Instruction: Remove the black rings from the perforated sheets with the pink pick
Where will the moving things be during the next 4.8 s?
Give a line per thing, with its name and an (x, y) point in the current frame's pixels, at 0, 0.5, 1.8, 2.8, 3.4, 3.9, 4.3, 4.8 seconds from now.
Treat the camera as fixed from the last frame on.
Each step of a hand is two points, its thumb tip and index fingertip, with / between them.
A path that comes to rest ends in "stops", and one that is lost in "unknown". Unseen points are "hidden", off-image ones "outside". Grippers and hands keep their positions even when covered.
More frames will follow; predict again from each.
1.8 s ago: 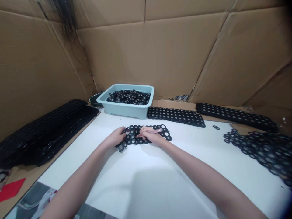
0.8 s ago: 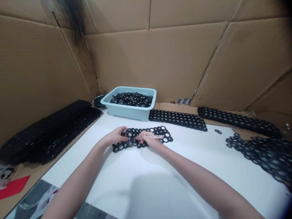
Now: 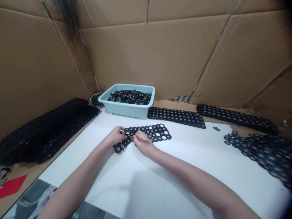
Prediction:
pink pick: (142, 140) (143, 139) (146, 138) (147, 136) (151, 131) (148, 136) (142, 142) (153, 130)
left hand: (126, 136)/(126, 130) (127, 135)/(127, 129) (126, 139)/(129, 131) (127, 141)/(128, 134) (128, 142)/(129, 134) (128, 141)/(129, 133) (130, 141)/(129, 136) (129, 137)/(126, 138)
right hand: (134, 136)/(136, 142) (136, 135)/(138, 142) (137, 138)/(138, 145) (138, 136)/(140, 143) (140, 133)/(145, 140) (139, 138)/(139, 144) (135, 139)/(138, 145) (142, 129)/(143, 137)

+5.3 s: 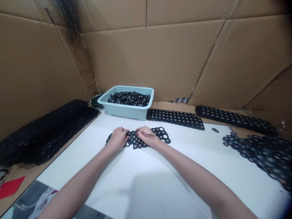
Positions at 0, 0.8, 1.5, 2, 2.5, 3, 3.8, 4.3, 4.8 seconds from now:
pink pick: (146, 134) (152, 131) (149, 134) (151, 133) (152, 132) (153, 134) (154, 139) (150, 142) (152, 143)
left hand: (128, 136)/(130, 133) (127, 134)/(133, 134) (133, 132)/(133, 134) (133, 132)/(132, 134) (135, 138)/(133, 134) (137, 137)/(135, 132) (135, 139)/(132, 133) (135, 141)/(135, 132) (134, 142)/(133, 139)
right hand: (138, 132)/(138, 139) (144, 130)/(144, 137) (141, 132)/(142, 138) (144, 134)/(146, 141) (143, 135)/(147, 142) (145, 135)/(147, 142) (144, 137)/(146, 146) (142, 136)/(144, 143) (142, 141)/(145, 149)

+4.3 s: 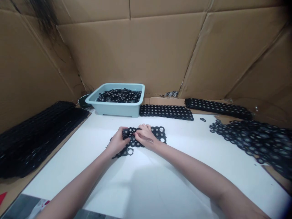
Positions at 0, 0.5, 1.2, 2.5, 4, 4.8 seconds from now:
pink pick: (144, 137) (146, 139) (143, 140) (143, 141) (149, 134) (144, 138)
left hand: (130, 138)/(128, 130) (128, 140)/(127, 136) (130, 139)/(129, 133) (131, 141)/(130, 135) (129, 139)/(127, 134) (130, 137)/(128, 141)

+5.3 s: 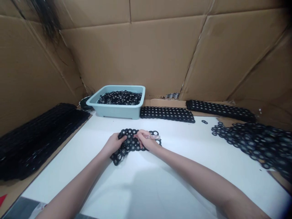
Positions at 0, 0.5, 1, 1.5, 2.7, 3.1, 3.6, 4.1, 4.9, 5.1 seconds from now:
black perforated ring sheet: (130, 140) (130, 140) (130, 141) (130, 143) (134, 142) (146, 149) (148, 151) (149, 150) stops
pink pick: (149, 137) (146, 138) (142, 141) (143, 137) (148, 137) (168, 141) (164, 145) (173, 143) (168, 150) (168, 150)
left hand: (128, 136)/(127, 138) (129, 136)/(127, 137) (131, 137)/(130, 140) (127, 136)/(128, 134) (133, 136)/(131, 136) (148, 140)/(148, 143) (149, 142)/(148, 142) (148, 147)/(147, 142) (147, 146)/(144, 137) (147, 146)/(144, 137)
right hand: (138, 133)/(138, 140) (137, 134)/(137, 141) (134, 136)/(137, 142) (135, 133)/(137, 140) (140, 134)/(143, 140) (157, 138)/(159, 145) (156, 140)/(156, 146) (159, 141)/(162, 150) (155, 144)/(155, 149) (154, 145)/(155, 151)

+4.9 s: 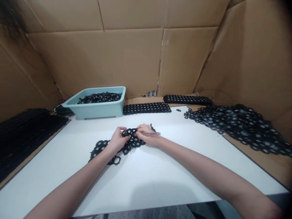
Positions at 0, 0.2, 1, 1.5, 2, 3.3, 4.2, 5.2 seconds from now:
black perforated ring sheet: (131, 139) (131, 138) (131, 135) (131, 134) (132, 133) (130, 132) stops
left hand: (130, 136)/(127, 129) (130, 136)/(127, 129) (130, 139)/(130, 139) (132, 137)/(130, 140) (132, 139)/(130, 136) stops

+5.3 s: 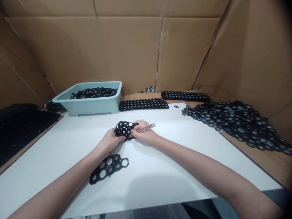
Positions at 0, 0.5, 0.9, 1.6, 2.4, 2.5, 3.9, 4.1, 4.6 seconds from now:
left hand: (126, 136)/(125, 133) (126, 137)/(125, 132) (127, 139)/(126, 137) (126, 134)/(124, 131) (127, 133)/(126, 135) (127, 133)/(126, 135) (126, 129)/(127, 131) stops
right hand: (132, 131)/(136, 137) (132, 131)/(135, 137) (131, 132)/(136, 138) (136, 129)/(135, 135) (134, 127)/(134, 135) (134, 127)/(134, 135) (137, 125)/(141, 131) (137, 124)/(140, 131) (133, 127)/(136, 135)

